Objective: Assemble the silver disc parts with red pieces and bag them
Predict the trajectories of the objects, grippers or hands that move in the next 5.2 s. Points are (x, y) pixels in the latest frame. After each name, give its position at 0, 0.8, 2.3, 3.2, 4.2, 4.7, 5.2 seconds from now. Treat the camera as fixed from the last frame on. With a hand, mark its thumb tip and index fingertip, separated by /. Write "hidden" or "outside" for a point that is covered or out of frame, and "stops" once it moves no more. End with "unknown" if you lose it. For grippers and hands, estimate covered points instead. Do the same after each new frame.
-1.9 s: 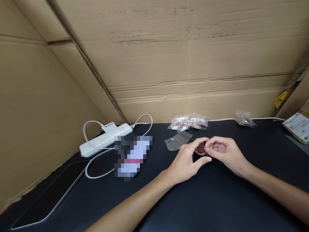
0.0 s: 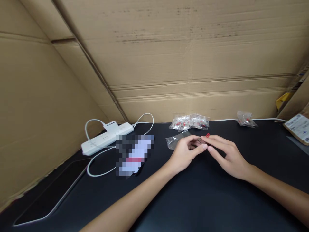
silver disc with red piece: (199, 143) hidden (204, 157) (206, 164) hidden hidden hidden
silver disc with red piece: (207, 139) (208, 141) (205, 155) (207, 162) (211, 142) (211, 142) (207, 149)
small clear plastic bag: (176, 139) (176, 139) (176, 139) (176, 139) (197, 142) (201, 145) (203, 151)
left hand: (208, 146)/(207, 140) (205, 140)/(207, 139) (209, 150)/(209, 159) (211, 155)/(215, 164) (198, 152)/(197, 138) (199, 154)/(203, 136) (212, 161)/(211, 139)
right hand: (209, 149)/(200, 139) (209, 149)/(201, 136) (207, 165)/(202, 157) (206, 173)/(207, 172) (208, 144)/(207, 143) (207, 144)/(207, 144) (205, 151)/(204, 149)

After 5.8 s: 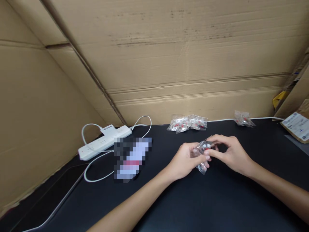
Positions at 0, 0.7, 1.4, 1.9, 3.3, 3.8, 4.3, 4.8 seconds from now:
silver disc with red piece: (204, 149) (203, 150) (199, 158) (200, 168) (208, 160) (210, 161) (208, 160) (208, 150)
small clear plastic bag: (202, 157) (202, 156) (199, 165) (200, 165) (207, 153) (209, 155) (206, 153) (207, 147)
left hand: (212, 156)/(211, 155) (213, 159)/(212, 155) (213, 168)/(216, 158) (213, 157)/(214, 150) unknown
right hand: (205, 151)/(205, 147) (207, 146)/(203, 147) (204, 153)/(201, 151) (208, 149)/(204, 149) (208, 140)/(211, 143) (208, 141)/(211, 144) (209, 140)/(210, 140) (212, 138)/(215, 137)

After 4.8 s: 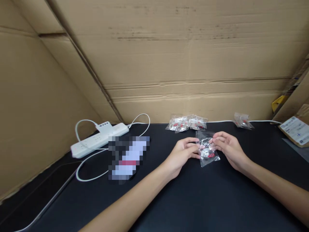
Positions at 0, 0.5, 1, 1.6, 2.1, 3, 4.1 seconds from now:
silver disc with red piece: (208, 152) (205, 163) (204, 159) (203, 159) (207, 161) (202, 161) (222, 127)
small clear plastic bag: (207, 149) (206, 158) (204, 156) (205, 156) (208, 159) (204, 159) (224, 124)
left hand: (203, 147)/(202, 142) (201, 145)/(202, 146) (195, 142)/(198, 145) (201, 146)/(199, 143) (203, 147)/(202, 141) (199, 150)/(197, 156) (198, 142)/(198, 141)
right hand: (211, 140)/(214, 139) (208, 144)/(208, 145) (210, 143)/(206, 143) (207, 145)/(207, 138) (205, 151)/(206, 153) (208, 149)/(205, 149) (226, 127)/(226, 128)

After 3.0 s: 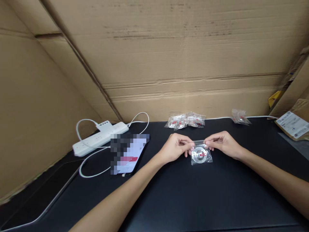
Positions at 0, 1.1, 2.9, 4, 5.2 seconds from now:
silver disc with red piece: (200, 155) (219, 122) hidden hidden hidden
small clear plastic bag: (201, 153) (222, 119) (223, 119) (226, 119) (226, 119)
left hand: (197, 144)/(195, 150) (195, 137)/(196, 136) (198, 139)/(197, 141) (235, 170)/(235, 161) (275, 211)/(260, 209)
right hand: (205, 143)/(203, 144) (223, 122)/(223, 123) (224, 123)/(222, 116) (201, 125)/(202, 121) (203, 126)/(200, 120)

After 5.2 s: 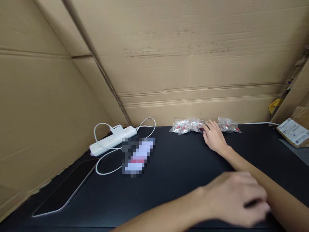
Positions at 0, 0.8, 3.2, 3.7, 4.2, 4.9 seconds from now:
small clear plastic bag: (201, 127) (198, 143) (200, 153) (200, 155) (201, 153) (205, 146)
silver disc set with red pieces: hidden (197, 147) (197, 157) (196, 158) (197, 156) (201, 149)
left hand: (271, 213)/(259, 211) (199, 138)/(202, 142) unknown
right hand: (205, 131)/(203, 126) (203, 152)/(195, 150) (206, 141)/(206, 144) (206, 142)/(206, 146) (206, 139)/(206, 143) (212, 132)/(212, 134)

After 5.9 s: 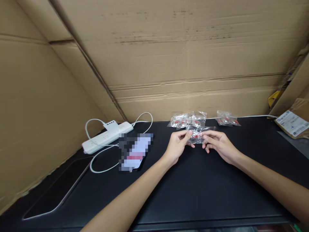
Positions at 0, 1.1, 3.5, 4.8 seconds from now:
small clear plastic bag: (199, 135) (187, 132) (176, 137) (176, 137)
silver disc set with red pieces: (196, 135) (213, 129) (203, 139) (203, 137)
left hand: (195, 131)/(197, 136) (180, 125)/(179, 126) (201, 137)/(201, 136) (201, 137)/(201, 136)
right hand: (204, 137)/(200, 136) (216, 126)/(217, 128) unknown

